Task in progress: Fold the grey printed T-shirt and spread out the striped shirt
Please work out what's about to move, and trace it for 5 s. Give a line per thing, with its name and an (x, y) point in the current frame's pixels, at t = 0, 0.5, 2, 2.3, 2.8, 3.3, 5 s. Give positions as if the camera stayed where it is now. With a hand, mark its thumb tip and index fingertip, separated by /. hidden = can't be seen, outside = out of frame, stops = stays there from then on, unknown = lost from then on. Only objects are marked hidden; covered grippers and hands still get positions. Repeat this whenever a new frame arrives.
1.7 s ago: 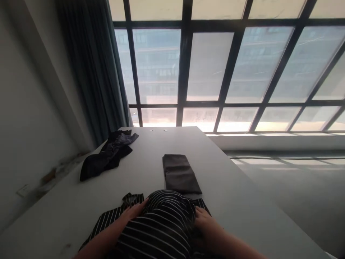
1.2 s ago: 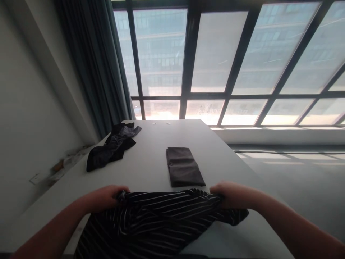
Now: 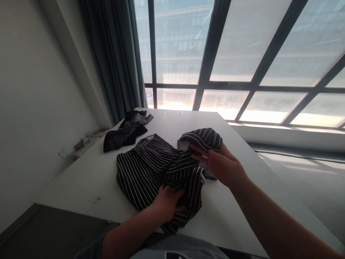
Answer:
black and white striped shirt: (162, 175) (161, 177) (164, 181) (167, 183) (164, 181) (161, 181) (128, 117)
left hand: (186, 207)/(187, 193) (165, 180)/(168, 183) (160, 199)/(152, 197) (155, 181)/(163, 190) (167, 184)/(166, 186) (159, 170)/(162, 169) (121, 130)/(121, 128)
right hand: (209, 148)/(202, 136) (199, 220)/(188, 196) (220, 252)/(214, 247) (210, 194)/(201, 187) (203, 216)/(197, 199) (199, 170)/(208, 172) (215, 190)/(214, 195)

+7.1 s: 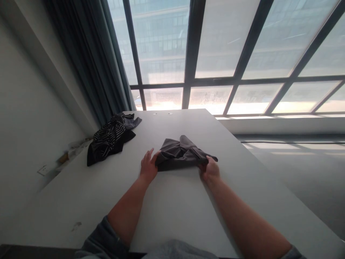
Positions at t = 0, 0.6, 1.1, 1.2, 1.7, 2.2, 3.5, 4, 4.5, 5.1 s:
grey printed T-shirt: (182, 155) (173, 155) (174, 157) (174, 158) (175, 158) (173, 188) hidden (117, 64) (121, 126) (121, 131)
left hand: (153, 165)/(159, 153) (140, 158)/(136, 152) (148, 156)/(146, 154) (146, 156)/(144, 157) (152, 159)/(148, 150) unknown
right hand: (207, 156)/(206, 155) (188, 166)/(186, 157) (186, 171)/(189, 170) (185, 171)/(189, 171) (186, 170)/(189, 171) (179, 200)/(173, 194) (178, 209)/(174, 208) (181, 173)/(176, 174) stops

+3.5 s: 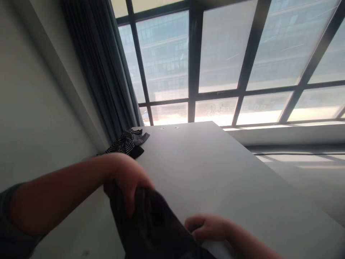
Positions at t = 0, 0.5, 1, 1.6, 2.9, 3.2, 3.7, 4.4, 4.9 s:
grey printed T-shirt: hidden (129, 90) (131, 143) (131, 147) stops
right hand: (193, 241)/(188, 238) (193, 195)/(187, 195) (192, 196)/(187, 197) (191, 197)/(188, 197) (196, 182)/(194, 172) (206, 184)/(202, 174) (210, 184)/(206, 173) (211, 182)/(207, 172) (212, 180)/(209, 171)

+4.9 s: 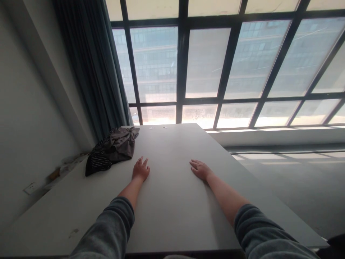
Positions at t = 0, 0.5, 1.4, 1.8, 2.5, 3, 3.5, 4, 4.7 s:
left hand: (148, 167)/(148, 160) (151, 168)/(150, 162) (153, 169)/(151, 163) (161, 166)/(151, 161) (163, 163)/(154, 159) (163, 163)/(154, 159) unknown

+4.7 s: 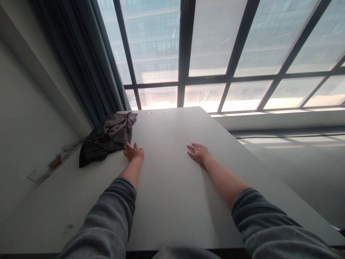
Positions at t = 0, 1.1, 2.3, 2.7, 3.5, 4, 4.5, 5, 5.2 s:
grey printed T-shirt: (115, 132) (134, 134) (153, 171) (171, 181) (184, 175) (184, 175) (183, 170) (167, 182) (170, 183)
blue-grey garment: hidden hidden (137, 129) (137, 129) (138, 126) (120, 127) hidden hidden hidden
left hand: (140, 148)/(136, 144) (164, 154)/(163, 148) (135, 218)/(135, 214) (125, 181)/(125, 170) (138, 126)/(137, 126) (122, 133)/(120, 130) (162, 171)/(160, 166) (117, 159)/(116, 155) (126, 158)/(126, 148)
right hand: (188, 152)/(188, 146) (189, 152)/(188, 146) (177, 180)/(178, 179) (175, 199)/(170, 195) (196, 164)/(194, 155) (196, 163)/(194, 155) (197, 161)/(198, 160) (198, 218)/(199, 223) (180, 175)/(182, 172)

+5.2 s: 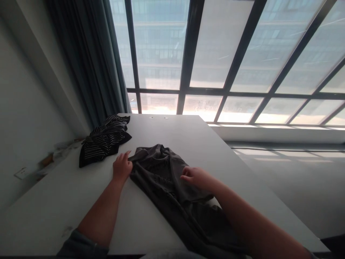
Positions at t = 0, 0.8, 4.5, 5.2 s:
grey printed T-shirt: (170, 189) (182, 195) (203, 209) (203, 210)
left hand: (128, 161)/(129, 151) (102, 170)/(102, 168) (185, 183)/(182, 179) (183, 184)/(179, 180)
right hand: (182, 180)/(183, 178) (250, 185)/(254, 184) unknown

